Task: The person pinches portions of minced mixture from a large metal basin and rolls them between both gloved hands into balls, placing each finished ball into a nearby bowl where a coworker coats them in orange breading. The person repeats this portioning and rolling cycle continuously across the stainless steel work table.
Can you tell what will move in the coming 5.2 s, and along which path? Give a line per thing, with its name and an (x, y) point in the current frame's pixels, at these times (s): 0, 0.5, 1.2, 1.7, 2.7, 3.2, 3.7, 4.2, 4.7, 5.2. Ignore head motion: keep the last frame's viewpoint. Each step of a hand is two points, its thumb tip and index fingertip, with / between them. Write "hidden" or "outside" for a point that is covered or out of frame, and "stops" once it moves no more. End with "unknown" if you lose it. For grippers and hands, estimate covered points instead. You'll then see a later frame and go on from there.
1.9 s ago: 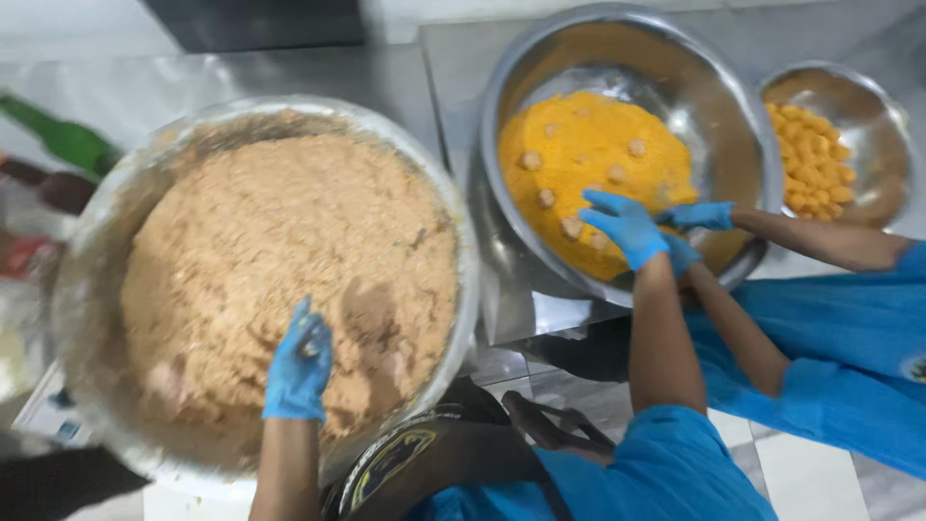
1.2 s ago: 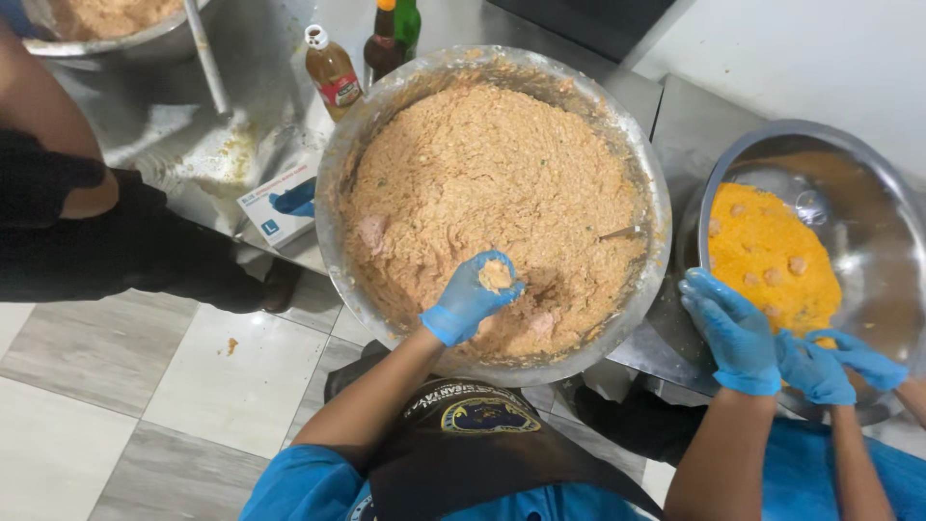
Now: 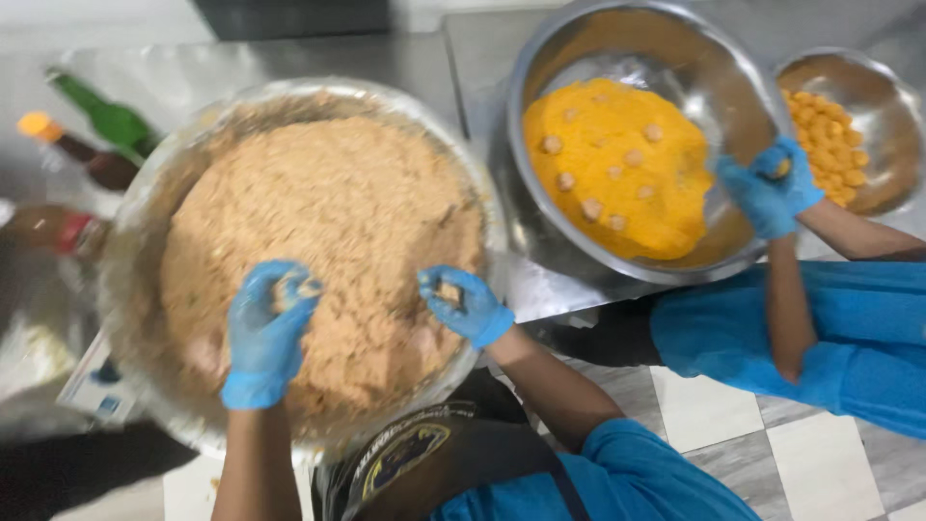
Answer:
small minced meat ball: (449, 292) (625, 177) (609, 109) stops
handful of minced mixture: (289, 292) (310, 325) (333, 314) hidden hidden hidden hidden hidden hidden hidden
handful of minced mixture: hidden hidden hidden hidden hidden (325, 326) (287, 333) (301, 329) (319, 326) (300, 319)
left hand: (315, 294)/(303, 277) (328, 320)/(318, 311) (351, 315)/(334, 296) (364, 285)/(339, 261) (272, 322)/(286, 315) (300, 290)/(337, 286) (244, 314)/(285, 305) (264, 310)/(292, 302) (285, 303)/(319, 289) (263, 302)/(293, 290)
right hand: (448, 270)/(431, 271) (625, 142)/(620, 141) (680, 54)/(660, 57) (501, 216)/(483, 201) (368, 344)/(349, 335) (343, 337)/(318, 315) (371, 288)/(363, 257) (374, 303)/(362, 276) (327, 326)/(308, 306) (316, 319)/(304, 294)

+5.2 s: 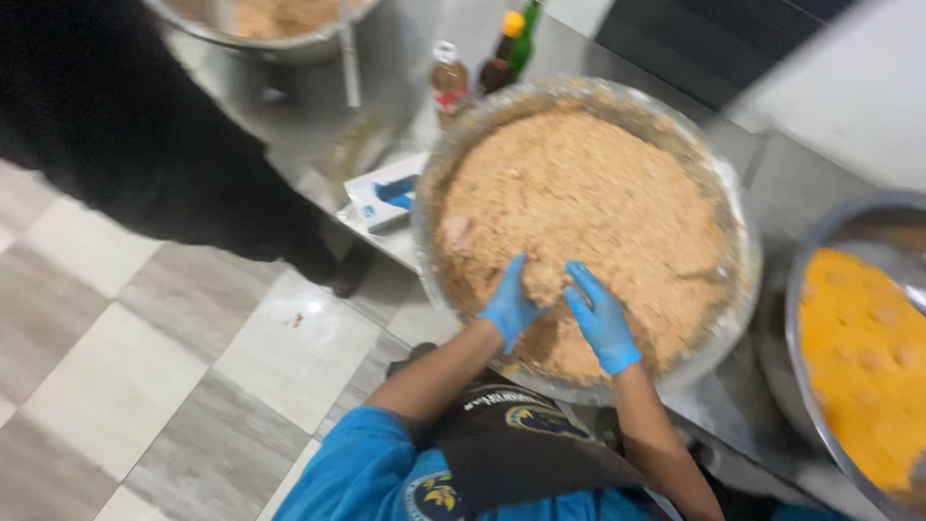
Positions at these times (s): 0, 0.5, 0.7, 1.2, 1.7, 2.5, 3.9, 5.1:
small minced meat ball: hidden hidden hidden hidden hidden hidden (577, 307) (627, 325)
handful of minced mixture: (544, 281) (548, 282) (538, 283) (554, 284) (563, 293) (572, 289) (567, 290) (569, 262)
left hand: (525, 249)/(546, 257) (548, 248)/(553, 243) (529, 246)/(551, 252) (547, 255)/(559, 257) (562, 270)/(564, 254) (578, 311)/(579, 280) (573, 317)/(569, 301) (573, 274)/(579, 266)
right hand: (568, 290)/(568, 267) (578, 261)/(550, 256) (552, 283)/(557, 257) (601, 274)/(577, 256) (604, 297)/(592, 277) (582, 306)/(583, 267) (605, 290)/(587, 274) (648, 298)/(636, 301)

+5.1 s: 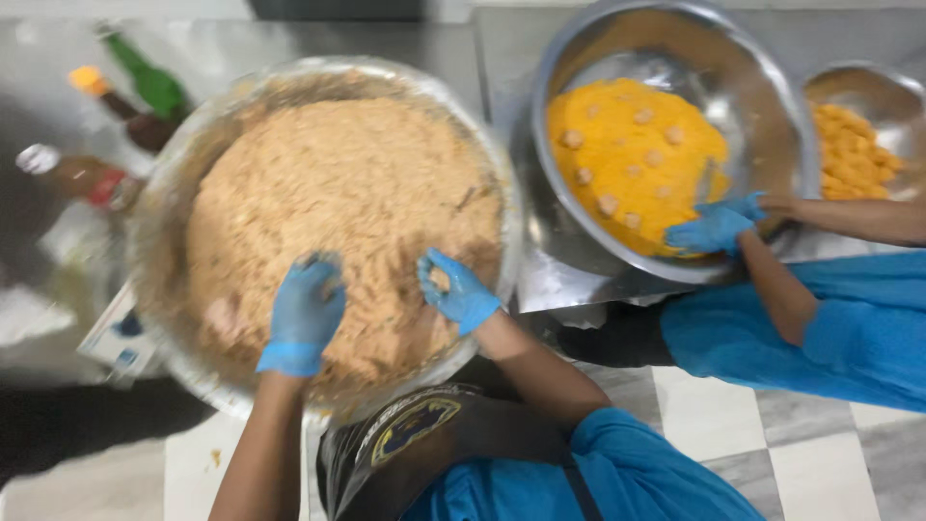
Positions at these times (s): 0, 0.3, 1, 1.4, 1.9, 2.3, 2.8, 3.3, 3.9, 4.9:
small minced meat ball: (440, 279) (569, 214) (587, 161) (596, 136) stops
small minced meat ball: hidden hidden hidden hidden hidden hidden (362, 312) (394, 295) (426, 277) (612, 223)
handful of minced mixture: (321, 278) (314, 305) (374, 305) (363, 319) (370, 288) (344, 294) (354, 286) (329, 289) (293, 292) (349, 291)
left hand: (335, 286)/(334, 275) (289, 283)/(303, 255) (345, 286)/(360, 282) (356, 301)/(354, 292) (373, 274)/(367, 263) (366, 295)/(364, 278) (372, 305)/(373, 298) (381, 300)/(375, 281) (307, 296)/(310, 275) (316, 266)/(332, 271)
right hand: (433, 248)/(425, 259) (592, 192)/(559, 183) (600, 146)/(598, 134) (599, 107)/(609, 95) (622, 150)/(611, 139) (532, 193)/(513, 174) (395, 257)/(366, 264) (398, 273)/(368, 269) (422, 256)/(407, 261) (646, 207)/(647, 212)

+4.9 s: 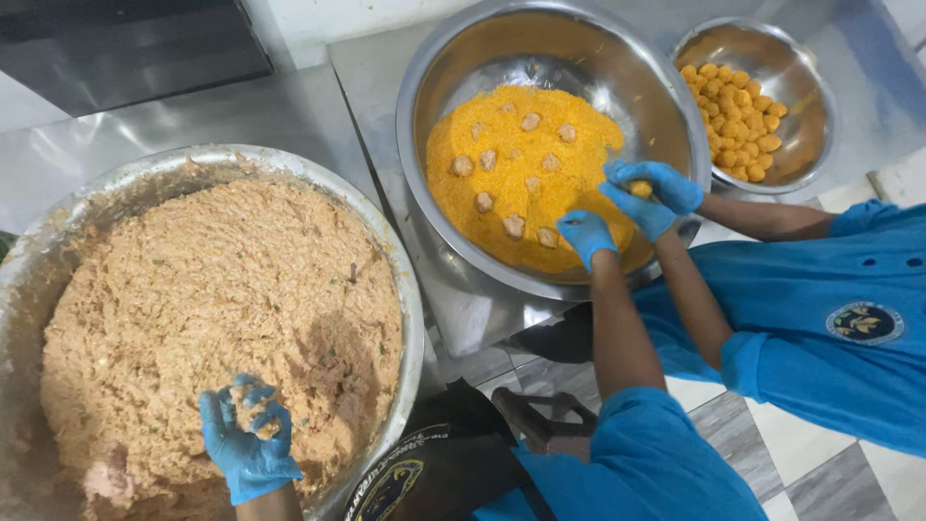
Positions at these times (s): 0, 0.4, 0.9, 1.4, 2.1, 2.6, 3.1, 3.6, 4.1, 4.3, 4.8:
small minced meat ball: (516, 248) (570, 214) stops
small minced meat ball: hidden hidden hidden hidden hidden hidden (318, 405) (370, 365) (481, 282) (518, 254) (598, 195)
handful of minced mixture: (249, 411) (272, 394) (272, 392) (213, 449) (229, 451) (247, 439) (265, 416) (247, 423) (231, 429) (233, 438) (267, 431)
left hand: (200, 398)/(221, 397) (242, 379)/(256, 369) (265, 381)/(253, 362) (239, 442)/(228, 430) (244, 447)/(245, 427) (275, 443)/(268, 428) (300, 444)/(283, 420) (175, 447)/(178, 449) (254, 422)/(240, 415) (261, 428)/(244, 414) (242, 411)/(244, 400)
right hand: (552, 219)/(554, 223) (561, 190)/(579, 170) (540, 229)/(533, 215) (436, 271)/(423, 253) (371, 330)/(356, 302) (366, 333)/(351, 298) (296, 385)/(262, 403) (347, 344)/(343, 357) (547, 228)/(550, 212) (580, 205)/(586, 201) (598, 167)/(621, 140)

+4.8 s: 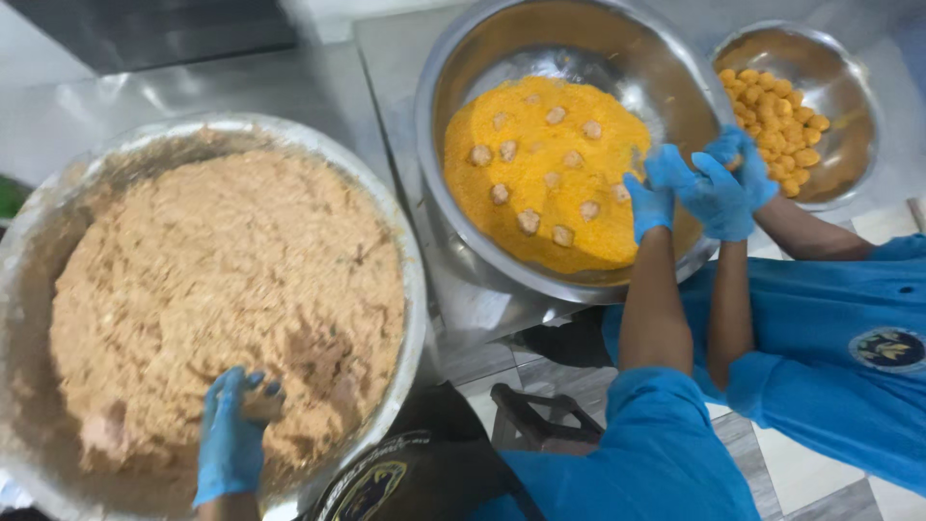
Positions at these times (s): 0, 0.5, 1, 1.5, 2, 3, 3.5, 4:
handful of minced mixture: hidden hidden hidden hidden hidden (249, 425) (247, 398) (254, 393)
left hand: (235, 380)/(239, 370) (193, 368)/(231, 364) (241, 416)/(230, 385) (123, 455)/(135, 426) (107, 478)/(125, 449) (234, 374)/(259, 369) (186, 412)/(189, 374) (181, 412)/(211, 367)
right hand: (620, 163)/(647, 136) (464, 273)/(456, 254) (343, 414)/(331, 392) (252, 448)/(227, 451) (244, 471)/(264, 453) (243, 434)/(232, 406) (251, 341)/(220, 353) (261, 339)/(231, 352)

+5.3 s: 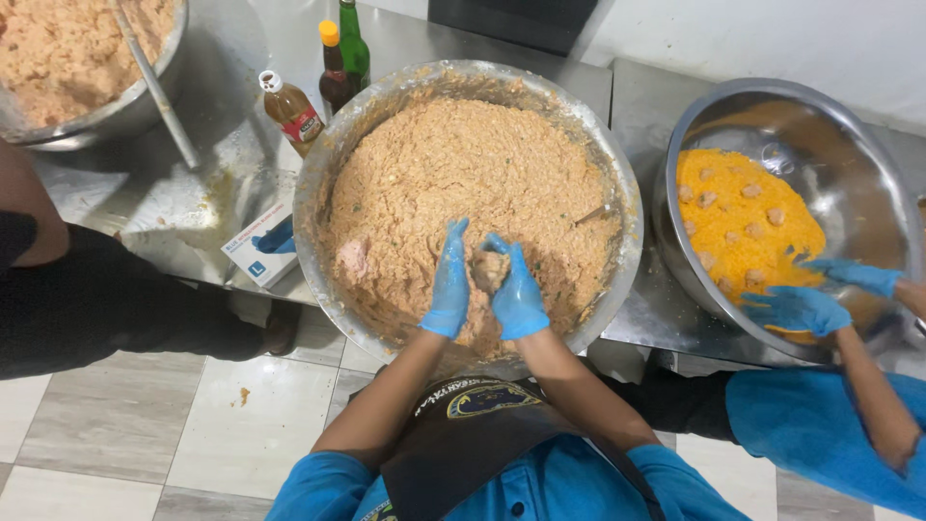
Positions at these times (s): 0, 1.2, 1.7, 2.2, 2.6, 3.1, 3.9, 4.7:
small minced meat ball: hidden hidden hidden (507, 284) (511, 295) (685, 286) (714, 230) (714, 230)
handful of minced mixture: (491, 269) (476, 284) (483, 283) (488, 283) (479, 272) (466, 258) (467, 296) (480, 262)
left hand: (456, 242)/(466, 223) (476, 262)/(478, 256) (498, 272)/(496, 265) (505, 296)/(501, 279) (504, 288)/(499, 269) (441, 238)/(462, 234) (457, 272)/(461, 270) (510, 272)/(499, 257)
right hand: (517, 237)/(486, 231) (550, 259)/(521, 248) (569, 254)/(535, 245) (539, 259)/(504, 253) (527, 262)/(508, 265) (699, 268)/(696, 253) (722, 218)/(754, 182) (684, 253)/(686, 226)

